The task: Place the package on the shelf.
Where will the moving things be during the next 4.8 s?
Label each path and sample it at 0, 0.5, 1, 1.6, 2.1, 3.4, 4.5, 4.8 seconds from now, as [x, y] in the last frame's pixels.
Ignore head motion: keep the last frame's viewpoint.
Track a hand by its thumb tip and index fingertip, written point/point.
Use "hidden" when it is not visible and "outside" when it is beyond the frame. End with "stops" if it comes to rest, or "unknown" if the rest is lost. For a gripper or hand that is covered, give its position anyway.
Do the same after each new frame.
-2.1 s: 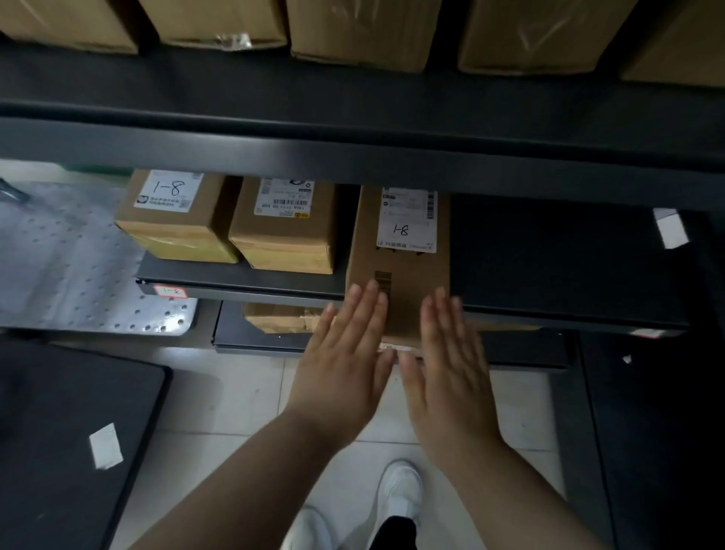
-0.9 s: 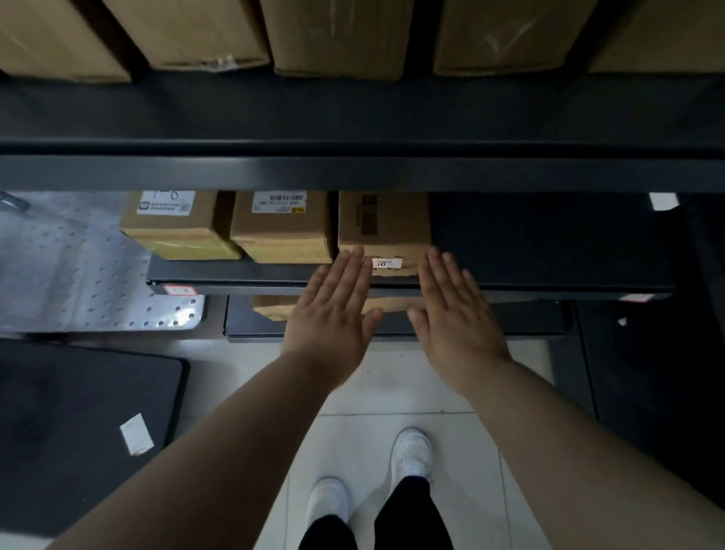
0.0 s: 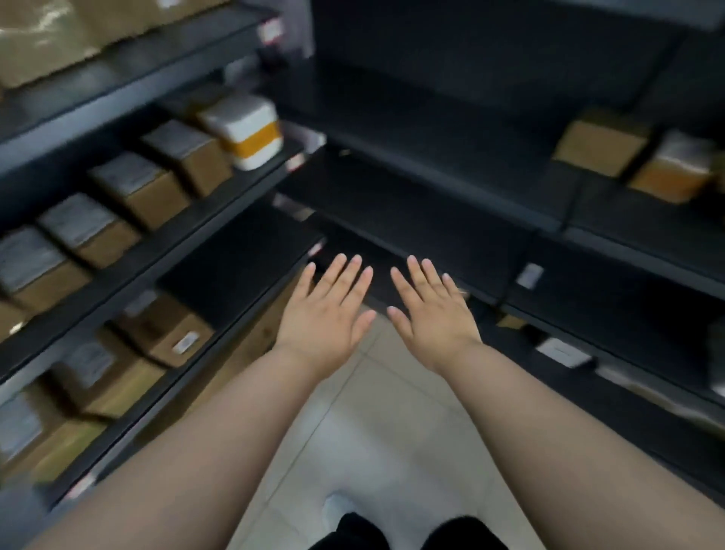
left hand: [373, 305]/[367, 260] outside outside unknown
right hand: [390, 302]/[395, 262] outside outside unknown

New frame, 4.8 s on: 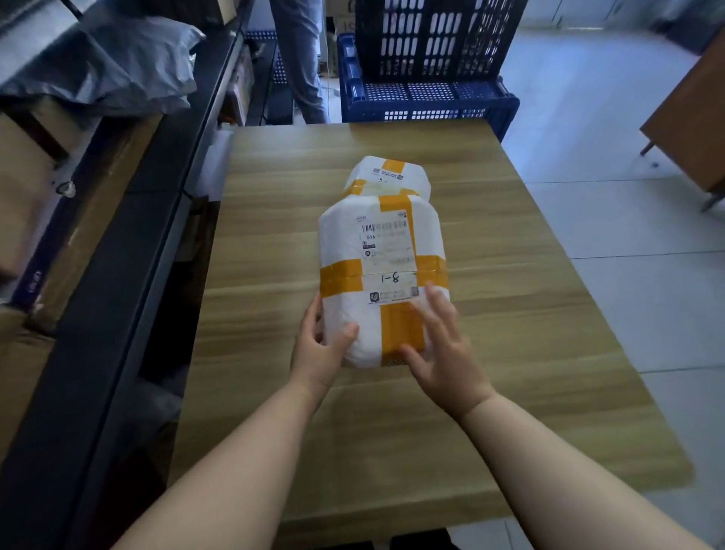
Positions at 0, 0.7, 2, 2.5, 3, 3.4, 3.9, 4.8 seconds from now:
white foam package with orange tape and patterned sticker: [382, 278] [334, 293] hidden hidden hidden hidden hidden hidden
left hand: [358, 327]/[330, 294] [312, 345]/[272, 334] unknown
right hand: [403, 340]/[417, 292] [373, 324]/[393, 284] unknown

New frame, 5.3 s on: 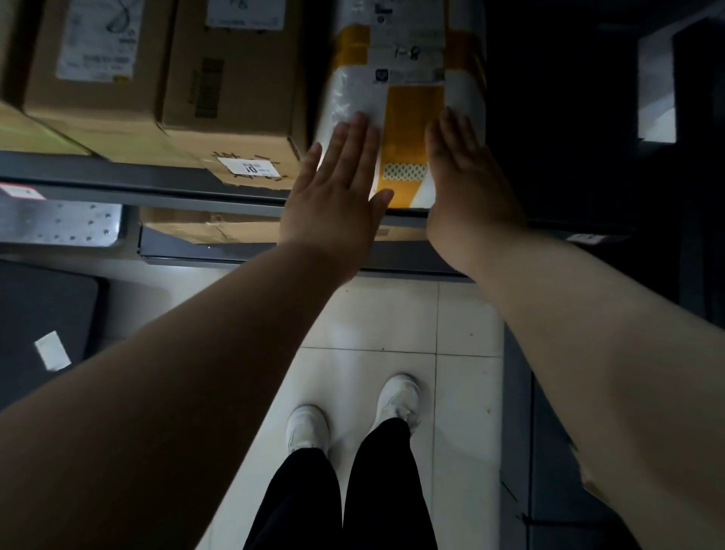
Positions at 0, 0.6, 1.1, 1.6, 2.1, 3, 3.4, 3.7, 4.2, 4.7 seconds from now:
white foam package with orange tape and patterned sticker: [402, 100] [406, 82] [401, 126] [401, 126] [401, 126] hidden hidden hidden hidden hidden
left hand: [387, 183]/[368, 116] [370, 164]/[350, 92] [189, 309]/[143, 166] unknown
right hand: [444, 187]/[437, 101] [452, 179]/[455, 83] [318, 365]/[357, 196] unknown

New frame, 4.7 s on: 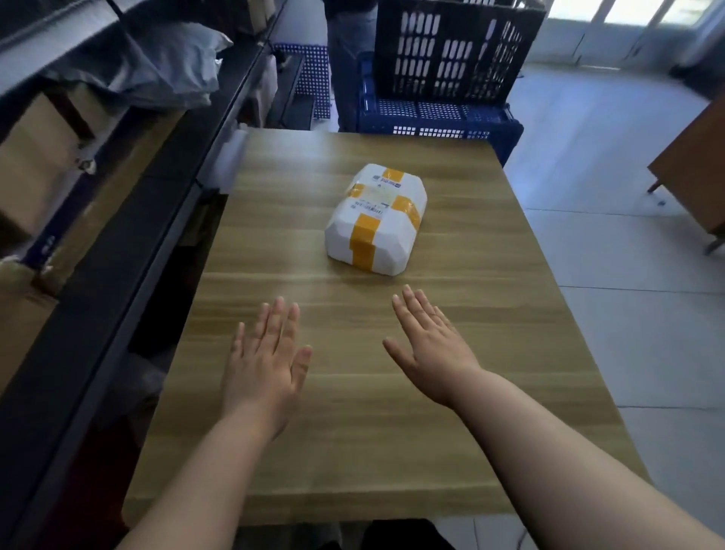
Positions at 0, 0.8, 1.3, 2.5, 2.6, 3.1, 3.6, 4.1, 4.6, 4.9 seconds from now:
white foam package with orange tape: [376, 219] [374, 226] [388, 290] [372, 376] [371, 373] [380, 311] [445, 296] outside hidden hidden
left hand: [303, 347]/[289, 299] [275, 321]/[255, 302] [363, 318]/[347, 288] [343, 405]/[302, 390] [366, 404]/[328, 391] [373, 343]/[325, 316] [390, 320]/[380, 288] outside unknown
right hand: [384, 333]/[395, 288] [358, 224]/[365, 204] [362, 303]/[372, 273] [407, 368]/[421, 324] [403, 368]/[421, 336] [414, 329]/[429, 306] [483, 346]/[526, 322] outside unknown

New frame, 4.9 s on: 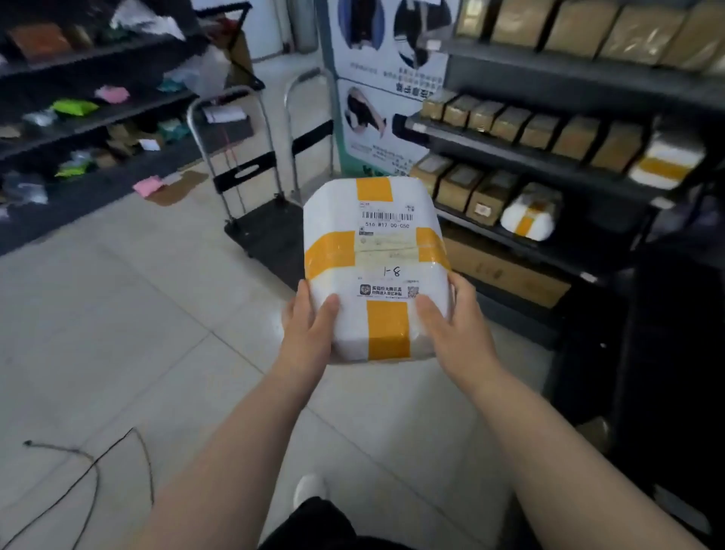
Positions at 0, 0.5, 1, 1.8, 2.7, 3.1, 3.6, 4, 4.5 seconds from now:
white foam package with orange tape: [376, 269] [483, 167] [549, 179] [597, 207] [605, 210] [602, 215] [607, 204] stops
left hand: [338, 288]/[322, 274] [446, 186]/[444, 181] [514, 191]/[507, 191] [568, 227]/[554, 230] [592, 231]/[588, 221] [586, 241]/[591, 226] [579, 229]/[578, 219] [585, 192]/[583, 184] [575, 116]/[574, 104]
right hand: [420, 292]/[438, 267] [504, 206]/[528, 205] [564, 220]/[577, 223] [593, 255]/[612, 253] [605, 236]/[622, 232] [592, 242]/[604, 231] [592, 234]/[603, 223] [601, 196]/[612, 187] [603, 111]/[623, 96]

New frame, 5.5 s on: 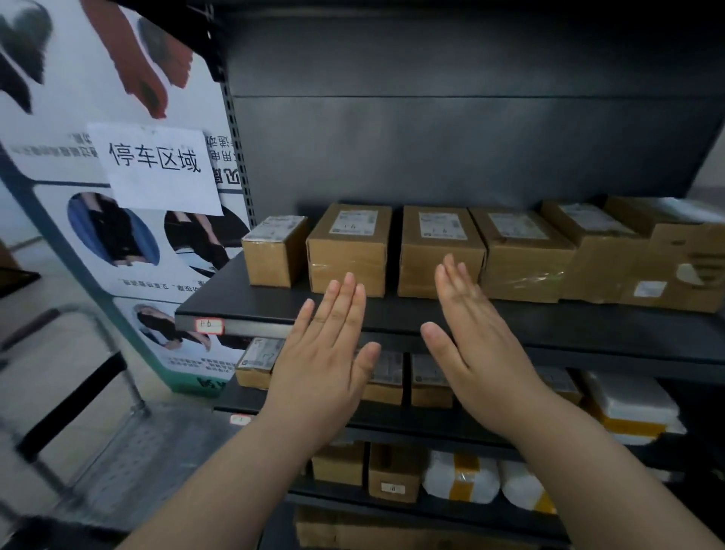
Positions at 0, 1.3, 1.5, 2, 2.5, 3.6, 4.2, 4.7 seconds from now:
small narrow cardboard box with label: [275, 249] [262, 229] [263, 230] [263, 237] stops
wide cardboard box marked 1-6: [350, 247] [331, 229] [324, 228] [313, 219] [334, 226] [331, 235] stops
medium cardboard box with white label: [439, 249] [439, 249] [439, 249] [439, 249] [423, 238] [423, 234] [420, 231] [418, 215]
cardboard box with shiny clear tape: [521, 253] [521, 253] [521, 253] [521, 253] [521, 253] [512, 241] [502, 237] [491, 224]
left hand: [372, 334]/[357, 285] [275, 230]/[280, 204] [276, 231]/[282, 207] [304, 207]/[316, 182] [356, 227]/[366, 201] [459, 230]/[456, 207] [453, 230]/[451, 208] [438, 210]/[435, 184]
right hand: [427, 325]/[436, 259] [309, 227]/[326, 202] [304, 226]/[322, 202] [358, 206]/[386, 172] [387, 217]/[412, 206] [487, 225]/[498, 213] [473, 224]/[484, 213] [465, 213]/[484, 199]

